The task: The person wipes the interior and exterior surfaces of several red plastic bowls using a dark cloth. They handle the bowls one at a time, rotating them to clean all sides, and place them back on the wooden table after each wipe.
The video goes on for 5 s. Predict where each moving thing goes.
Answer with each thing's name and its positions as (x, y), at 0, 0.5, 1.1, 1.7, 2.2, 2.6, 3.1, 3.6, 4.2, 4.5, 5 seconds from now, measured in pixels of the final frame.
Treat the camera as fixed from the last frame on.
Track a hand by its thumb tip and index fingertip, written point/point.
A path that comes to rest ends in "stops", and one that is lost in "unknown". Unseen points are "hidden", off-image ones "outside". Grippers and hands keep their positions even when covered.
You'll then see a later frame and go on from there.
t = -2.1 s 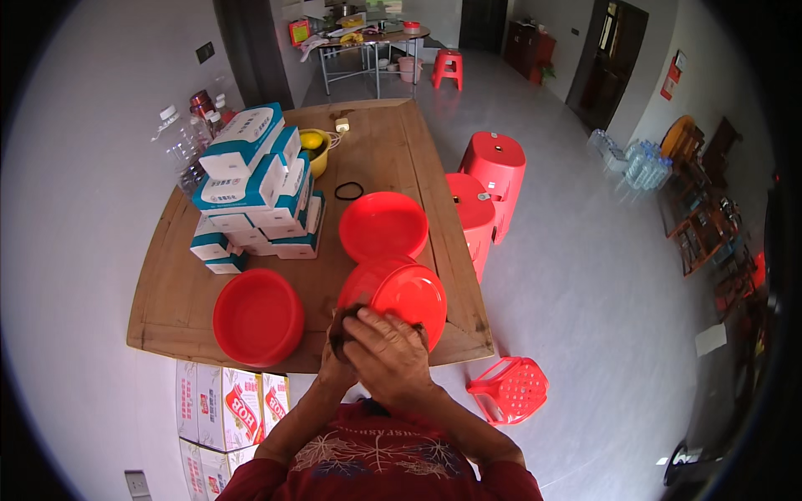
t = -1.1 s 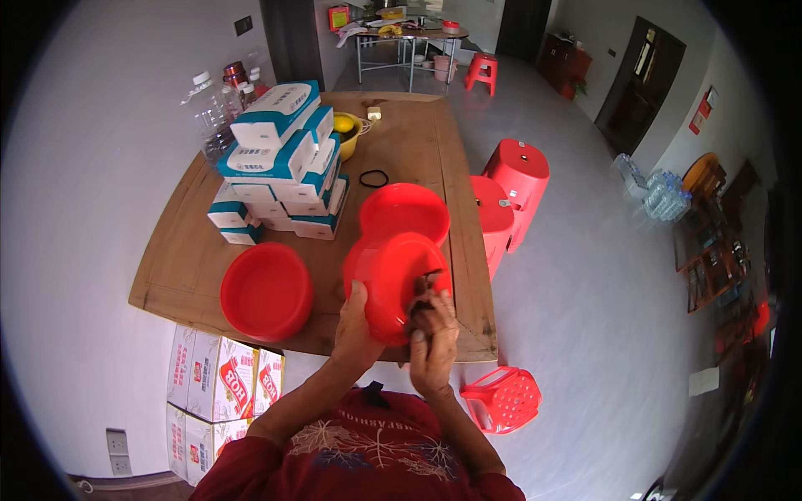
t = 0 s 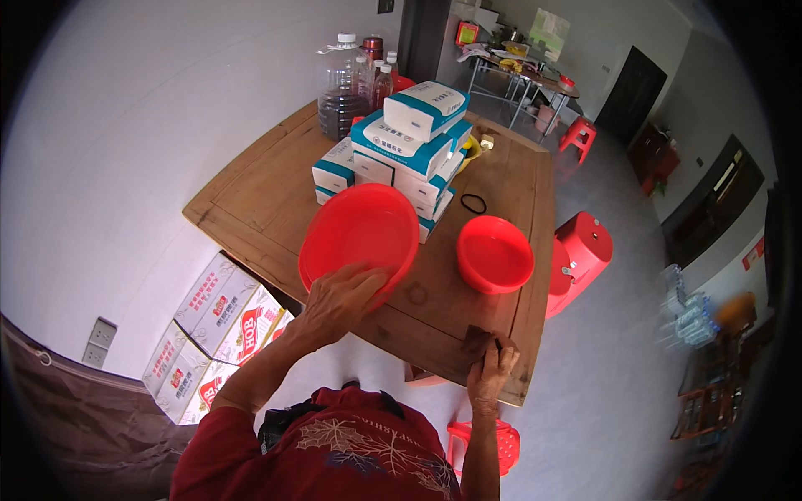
red plastic bowl: (361, 240) (350, 258) (355, 263) stops
red plastic bowl: (495, 253) (495, 253) (495, 253) (494, 248) (494, 223) (488, 275) (480, 312) (466, 344) (444, 322) (443, 315) (453, 337)
dark brown cloth: (480, 343) (509, 346) (502, 342) (497, 340) (494, 337) (502, 339) (449, 338) (499, 301) (480, 318) (493, 313) (474, 305)
left hand: (374, 297)/(382, 276) (368, 307)/(366, 291) (483, 293)/(488, 284) (472, 282)/(474, 277) (492, 243)/(491, 235) (485, 267)/(476, 264) (450, 336)/(459, 326) (443, 360)/(451, 351) (420, 315)/(437, 307) (421, 309)/(436, 301) (433, 338)/(449, 332)
right hand: (487, 361)/(488, 339) (513, 358)/(520, 343) (500, 357)/(511, 342) (495, 355)/(507, 341) (495, 353)/(507, 340) (503, 353)/(512, 343) (450, 357)/(466, 341) (502, 308)/(504, 293) (484, 313)/(491, 297) (450, 346)/(473, 321) (488, 308)/(486, 296)

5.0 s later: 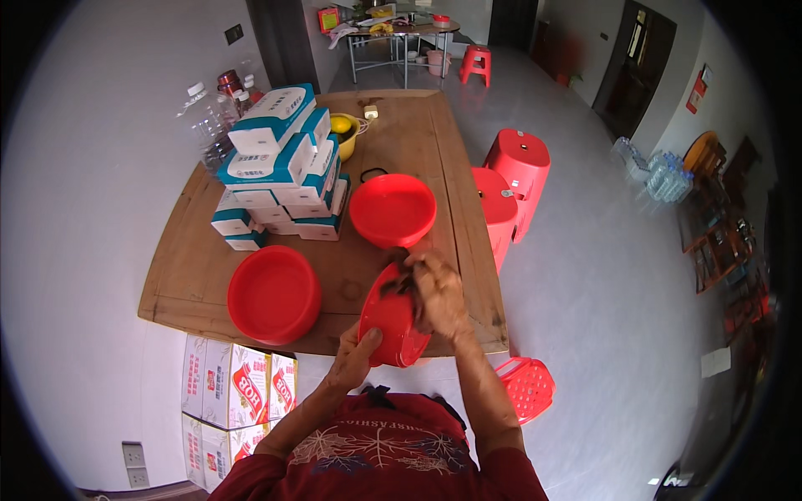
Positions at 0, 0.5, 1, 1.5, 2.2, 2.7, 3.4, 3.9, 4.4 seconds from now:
red plastic bowl: (392, 319) (394, 332) (399, 331) (403, 321) (399, 309) (388, 322) (380, 328) (372, 333) (374, 310)
dark brown cloth: (401, 278) (412, 287) (435, 299) (365, 335) (358, 325) (429, 302) (412, 283) (376, 295) (420, 306)
left hand: (374, 329)/(390, 314) (390, 342)/(402, 328) (377, 358)/(390, 344) (394, 364)/(386, 327) (387, 360)/(377, 336) (385, 370)/(380, 337) (380, 374)/(379, 346) (382, 373)/(380, 338) (359, 344)/(355, 303)
right hand: (415, 275)/(409, 264) (412, 317)/(411, 299) (431, 282)/(424, 280) (376, 336)/(376, 328) (370, 327)/(373, 312) (418, 277)/(420, 276) (407, 286)/(407, 282) (385, 300)/(377, 287) (421, 281)/(414, 271)

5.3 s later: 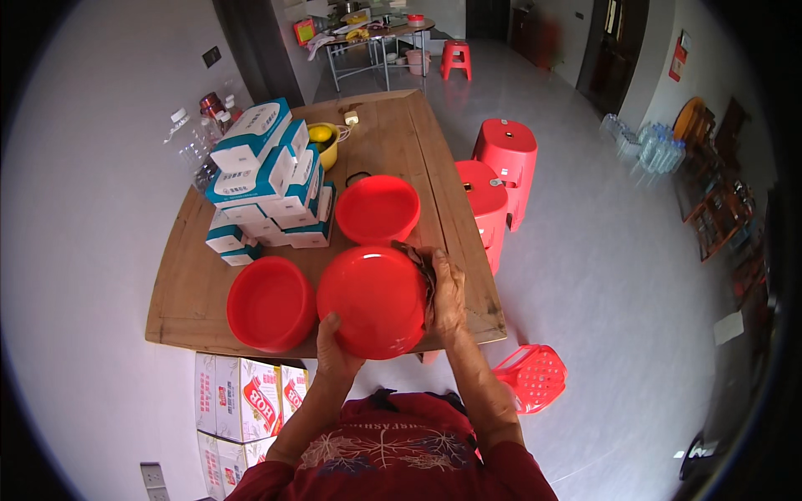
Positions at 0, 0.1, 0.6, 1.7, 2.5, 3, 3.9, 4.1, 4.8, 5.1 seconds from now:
red plastic bowl: (372, 302) (370, 297) (379, 300) (408, 310) (394, 286) (402, 302) stops
dark brown cloth: (422, 276) (421, 279) (406, 267) (453, 300) (432, 346) (428, 283) (402, 288) (411, 304) (383, 315) (378, 281)
left hand: (335, 316)/(350, 291) (332, 306)/(350, 285) (384, 323)/(383, 297) (423, 356)/(420, 338) (361, 322)/(333, 280) (365, 302)/(362, 278) (367, 304)/(370, 281) (367, 304)/(370, 282) (356, 305)/(371, 289) (363, 303)/(374, 286)
right hand: (437, 253)/(421, 251) (437, 274)/(429, 260) (417, 277)/(414, 253) (451, 270)/(434, 260) (436, 306)/(440, 291) (449, 267)/(448, 254) (411, 295)/(407, 278) (417, 318)/(410, 298) (390, 336)/(376, 324) (384, 288)/(378, 275)

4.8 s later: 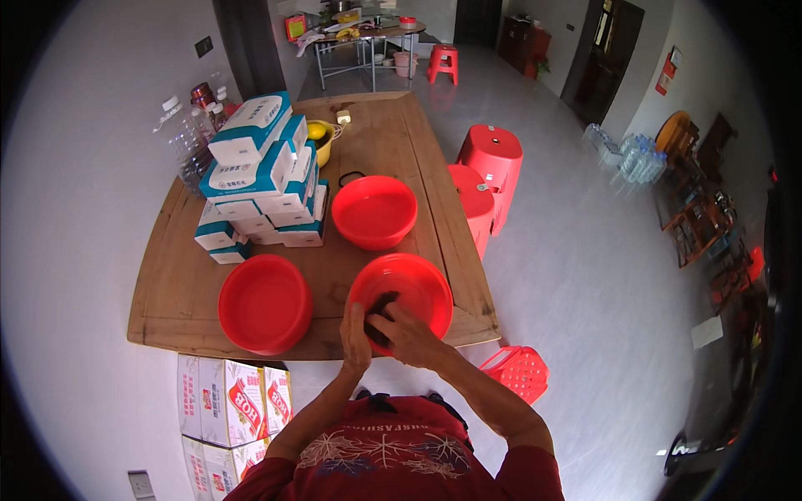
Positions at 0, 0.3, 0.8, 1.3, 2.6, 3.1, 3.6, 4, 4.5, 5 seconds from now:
red plastic bowl: (400, 302) (402, 307) (405, 308) (404, 307) (459, 333) (482, 351) (487, 360) (483, 351) (485, 317) (416, 298)
dark brown cloth: (380, 316) (375, 282) (400, 334) (377, 287) (460, 305) (501, 382) (464, 380) (465, 361) (451, 325) (499, 311)
left hand: (354, 305)/(367, 290) (360, 303)/(369, 286) (364, 311)/(369, 290) (356, 302)/(369, 288) (422, 323)/(425, 306) (471, 336)/(477, 325) (460, 343)/(475, 326) (461, 339)/(471, 331) (449, 324)/(464, 299) (373, 306)/(375, 272)
right hand: (387, 337)/(372, 325) (382, 289)/(375, 276) (417, 339)/(414, 329) (385, 298)/(382, 276) (465, 316)/(478, 295) (497, 393)/(506, 389) (470, 372)/(474, 363) (451, 368)/(459, 355) (437, 354)/(441, 333) (514, 321)/(513, 308)

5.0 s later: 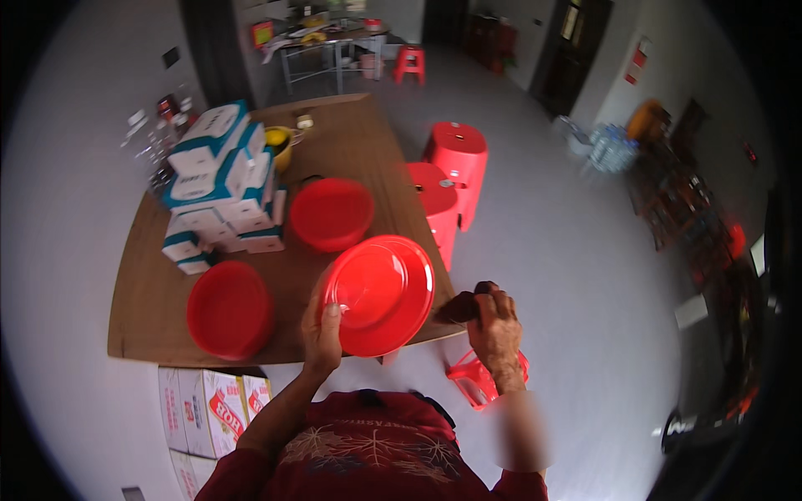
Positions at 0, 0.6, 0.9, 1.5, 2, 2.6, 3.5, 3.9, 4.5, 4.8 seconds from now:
red plastic bowl: (377, 296) (363, 284) (223, 294) (248, 307) (230, 308) stops
red plastic bowl: (331, 214) (331, 214) (331, 214) (331, 214) (331, 214) (331, 214) (322, 199) (349, 249) (385, 293) (378, 289)
dark brown cloth: (462, 304) (363, 330) (389, 308) (380, 300) (376, 301) (371, 302) (367, 297) (409, 283) (385, 304) (375, 311)
left hand: (332, 305)/(333, 272) (326, 321)/(298, 283) (183, 319)/(174, 301) (203, 324)/(189, 307) (207, 314)/(181, 307) (343, 249)/(340, 240) (333, 219)/(333, 216) (360, 300)/(360, 295) (368, 318)/(355, 290) (346, 290)/(338, 266)
right hand: (479, 314)/(477, 300) (371, 331)/(362, 314) (396, 315)/(390, 301) (395, 298)/(390, 279) (388, 304)/(386, 284) (383, 304)/(382, 282) (376, 298)/(377, 279) (417, 273)/(420, 269) (388, 320)/(384, 309) (378, 323)/(373, 309)

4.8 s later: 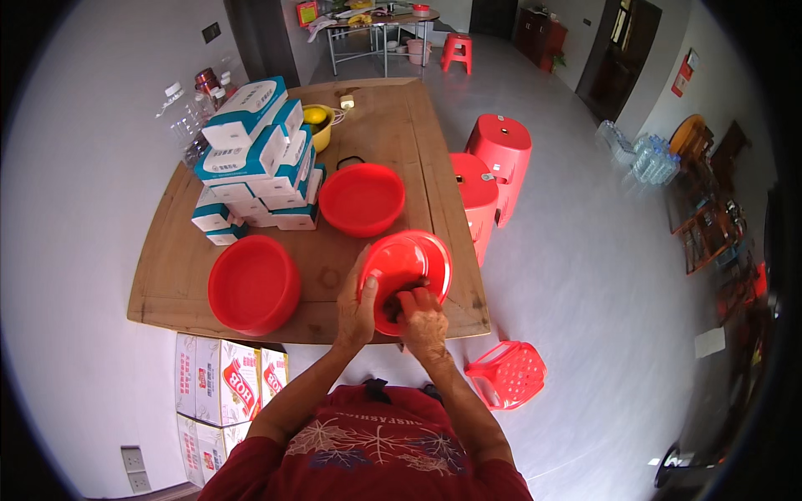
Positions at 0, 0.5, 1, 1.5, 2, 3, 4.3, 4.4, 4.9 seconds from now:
dark brown cloth: (400, 302) (385, 293) (363, 282) (382, 300) (400, 272) (412, 301) (390, 322) (378, 339) (401, 311)
left hand: (372, 278)/(366, 252) (353, 293)/(355, 271) (348, 291)/(359, 274) (350, 295)/(360, 276) (357, 295)/(359, 273) (381, 301)/(373, 268) (370, 299)/(363, 267) (367, 296)/(363, 266) (373, 292)/(345, 254)
right hand: (401, 314)/(398, 299) (399, 296)/(402, 267) (368, 294)/(360, 278) (385, 320)/(385, 304) (407, 285)/(407, 277) (397, 329)/(396, 309) (388, 351)/(379, 323) (367, 358)/(370, 322) (400, 335)/(397, 326)

